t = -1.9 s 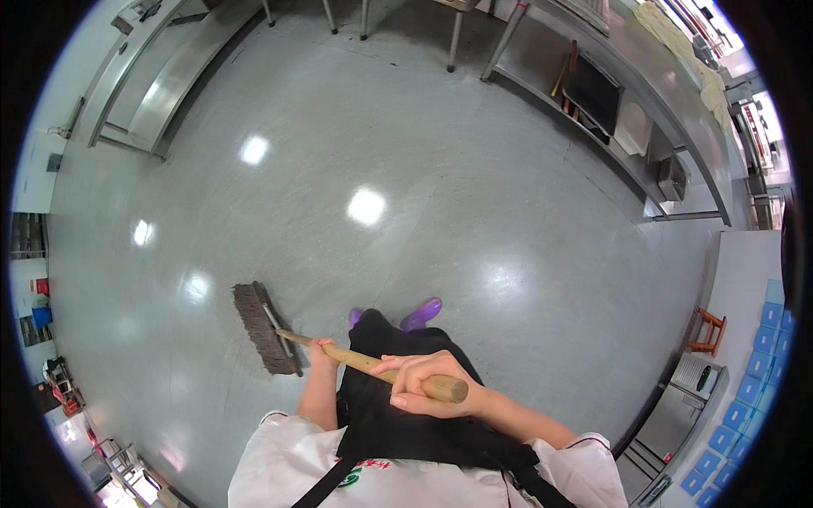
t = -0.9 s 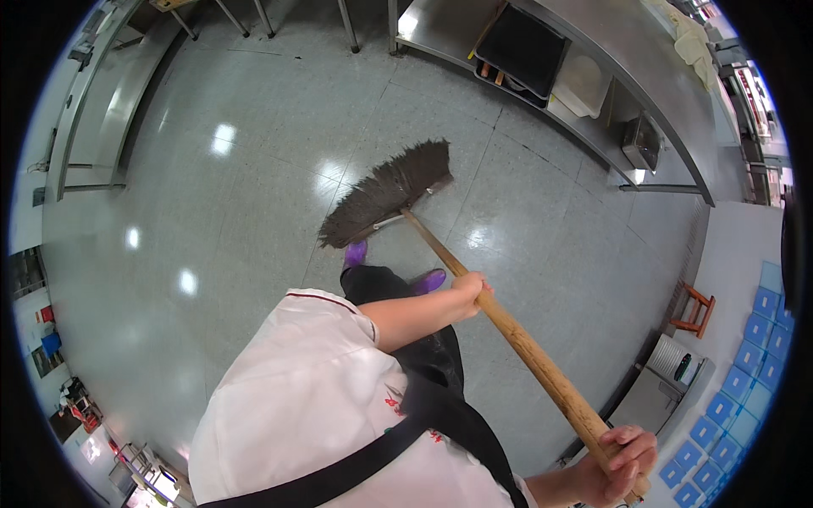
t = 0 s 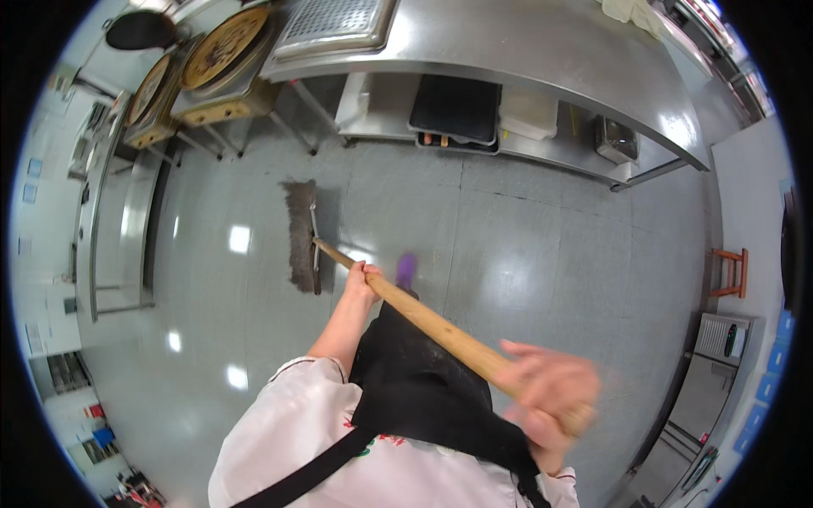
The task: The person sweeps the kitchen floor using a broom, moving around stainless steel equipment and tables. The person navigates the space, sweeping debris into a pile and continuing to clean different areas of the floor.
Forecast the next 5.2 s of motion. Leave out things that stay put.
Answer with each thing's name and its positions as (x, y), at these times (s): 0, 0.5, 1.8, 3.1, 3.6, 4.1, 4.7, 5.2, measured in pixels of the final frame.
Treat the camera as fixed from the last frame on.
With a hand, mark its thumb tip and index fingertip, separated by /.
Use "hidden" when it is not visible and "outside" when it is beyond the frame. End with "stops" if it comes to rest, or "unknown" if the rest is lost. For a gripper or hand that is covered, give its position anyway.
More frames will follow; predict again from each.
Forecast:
wide mop-style broom with wooden handle: (353, 265) (437, 178) (550, 259) (442, 246) (449, 204) (437, 208) (425, 180) (416, 176)
left hand: (366, 259)/(363, 268) (443, 216)/(441, 220) (503, 268)/(500, 271) (449, 279)/(447, 281) (453, 214)/(450, 217) (453, 225)/(451, 227) (434, 185)/(432, 187) (401, 160)/(401, 164)
right hand: (525, 413)/(536, 420) (626, 236)/(624, 265) (703, 401)/(691, 406) (470, 413)/(468, 406) (469, 321)/(465, 313) (484, 350)/(486, 344) (501, 298)/(500, 295) (473, 235)/(471, 229)

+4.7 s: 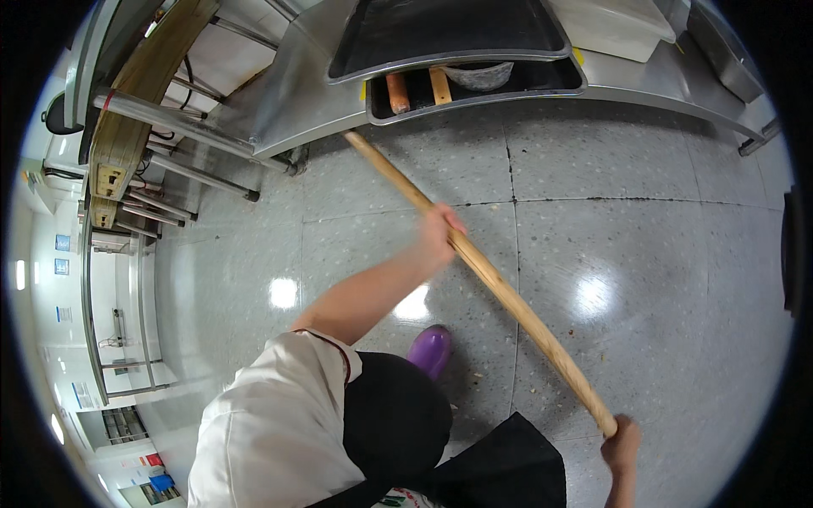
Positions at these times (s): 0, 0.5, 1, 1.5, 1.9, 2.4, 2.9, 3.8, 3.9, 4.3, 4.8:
wide mop-style broom with wooden handle: (426, 206) (394, 203) (492, 198) (592, 231) (640, 275) (641, 276) (715, 206) (639, 327) (655, 314) (713, 272) (715, 256)
left hand: (451, 211)/(447, 218) (372, 172)/(371, 181) (499, 198)/(488, 207) (605, 243)/(597, 246) (643, 340)/(636, 350) (636, 363)/(624, 376) (591, 303)/(586, 286) (611, 462)/(597, 473) (641, 416)/(625, 433) (632, 337)/(627, 310) (616, 336)/(615, 324)
right hand: (611, 436)/(610, 430) (559, 328)/(553, 314) (604, 405)/(602, 397) (546, 477)/(551, 469) outside outside (680, 343)/(681, 340) outside outside (636, 407)/(635, 400) (648, 417)/(651, 411)

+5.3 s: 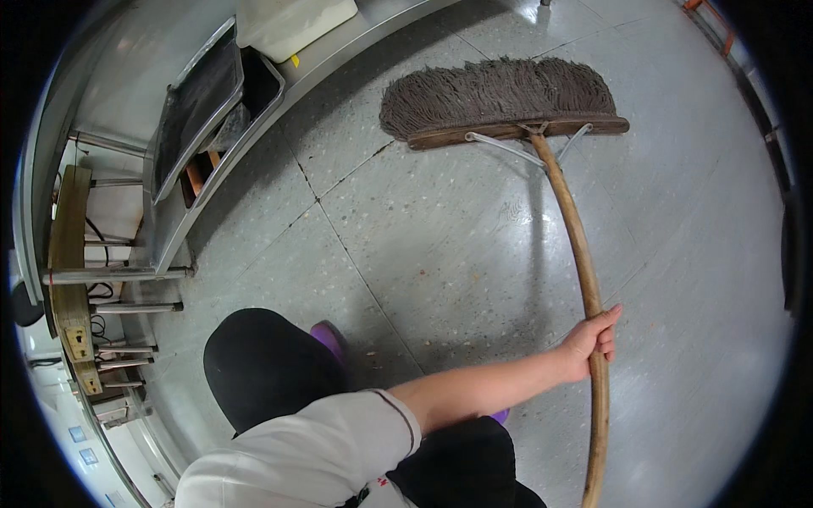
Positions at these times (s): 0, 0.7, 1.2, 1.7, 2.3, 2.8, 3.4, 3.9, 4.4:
wide mop-style broom with wooden handle: (579, 248) (364, 192) (282, 256) (468, 256) (538, 209) (301, 258) (351, 308) (510, 205) (354, 234)
left hand: (618, 306)/(613, 325) (352, 154)/(349, 162) (265, 228)/(265, 236) (527, 316)/(525, 324) (580, 248)/(575, 264) (330, 238)/(331, 254) (370, 289)/(371, 305) (541, 222)/(537, 233) (383, 222)/(377, 242)
right hand: outside (649, 437)/(649, 427) (634, 373)/(631, 375) outside outside (692, 405)/(691, 409) (670, 445)/(666, 451) outside (670, 475)/(663, 486)

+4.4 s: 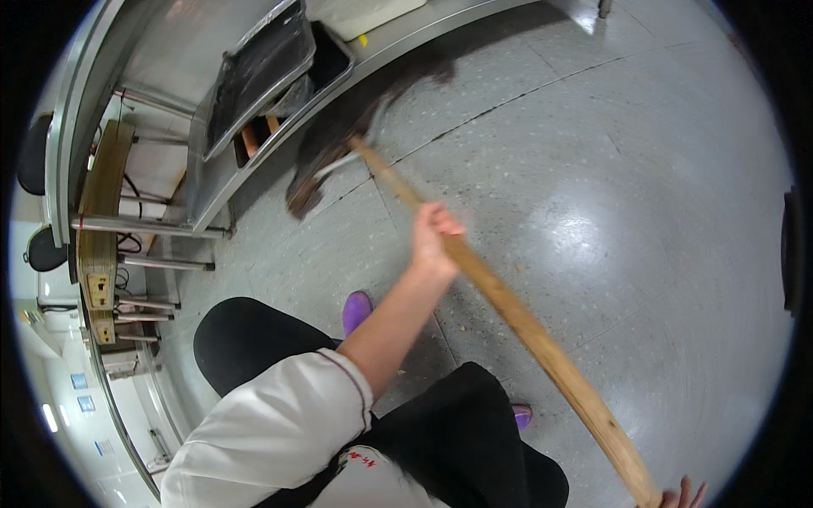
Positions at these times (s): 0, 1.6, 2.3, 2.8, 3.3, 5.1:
wide mop-style broom with wooden handle: (417, 204) (478, 212) (381, 270) (418, 309) hidden hidden
left hand: (437, 202)/(430, 220) (523, 217)/(513, 234) (424, 273)/(427, 281) (405, 291)/(407, 301) (352, 394)/(342, 414) unknown

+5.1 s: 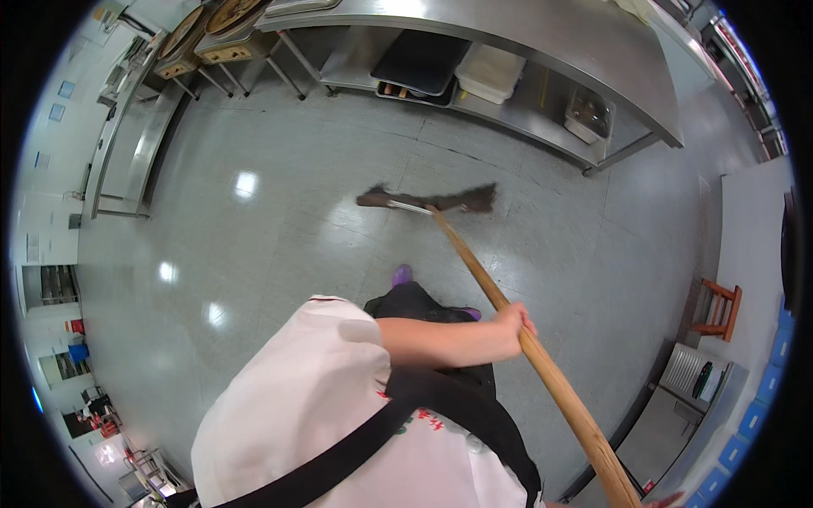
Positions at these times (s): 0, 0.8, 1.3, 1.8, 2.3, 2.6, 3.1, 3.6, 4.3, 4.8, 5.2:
wide mop-style broom with wooden handle: (489, 287) (333, 222) (492, 333) (504, 389) (318, 337) (327, 331) (422, 395) (447, 390) (328, 293) (344, 341) (441, 414)
left hand: (527, 313)/(521, 317) (349, 227)/(354, 238) (508, 321)/(510, 324) (540, 367)/(534, 370) (357, 303)/(352, 311) (350, 310)/(353, 318) (449, 376)/(456, 377) (489, 413)/(488, 414) (352, 304)/(355, 310) (364, 345)/(360, 350) (505, 446)/(503, 447)

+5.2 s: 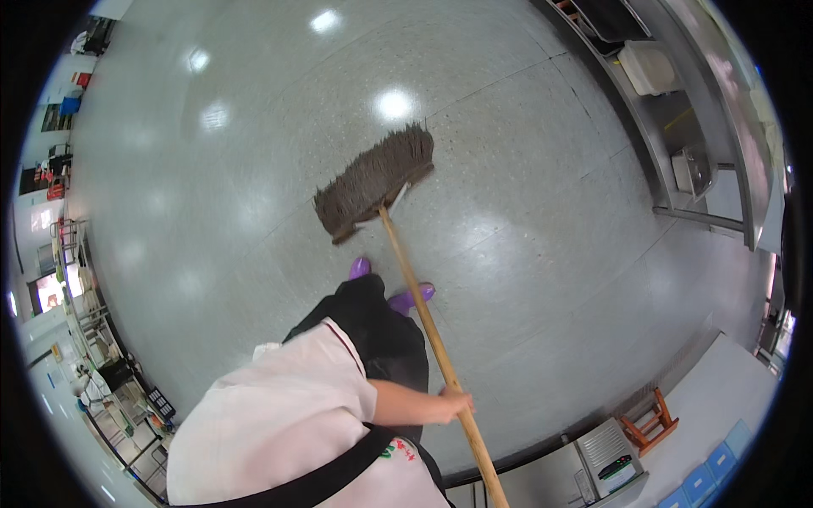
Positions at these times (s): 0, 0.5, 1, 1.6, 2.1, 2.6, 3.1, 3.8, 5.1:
wide mop-style broom with wooden handle: (423, 311) (378, 254) (240, 156) (342, 323) (350, 341) (242, 235) (323, 327) (410, 460) (626, 301)
left hand: (472, 398)/(466, 398) (426, 306)/(424, 312) (259, 172)/(249, 170) (390, 379)/(383, 376) (394, 410)/(391, 413) (265, 238)/(267, 246) (351, 333)/(349, 335) (452, 415)/(451, 418) (562, 280)/(561, 286)
right hand: outside (493, 453)/(491, 442) (245, 271)/(249, 258) (429, 496)/(437, 487) outside (282, 345)/(283, 329) (412, 454)/(402, 432) outside (725, 424)/(722, 441)

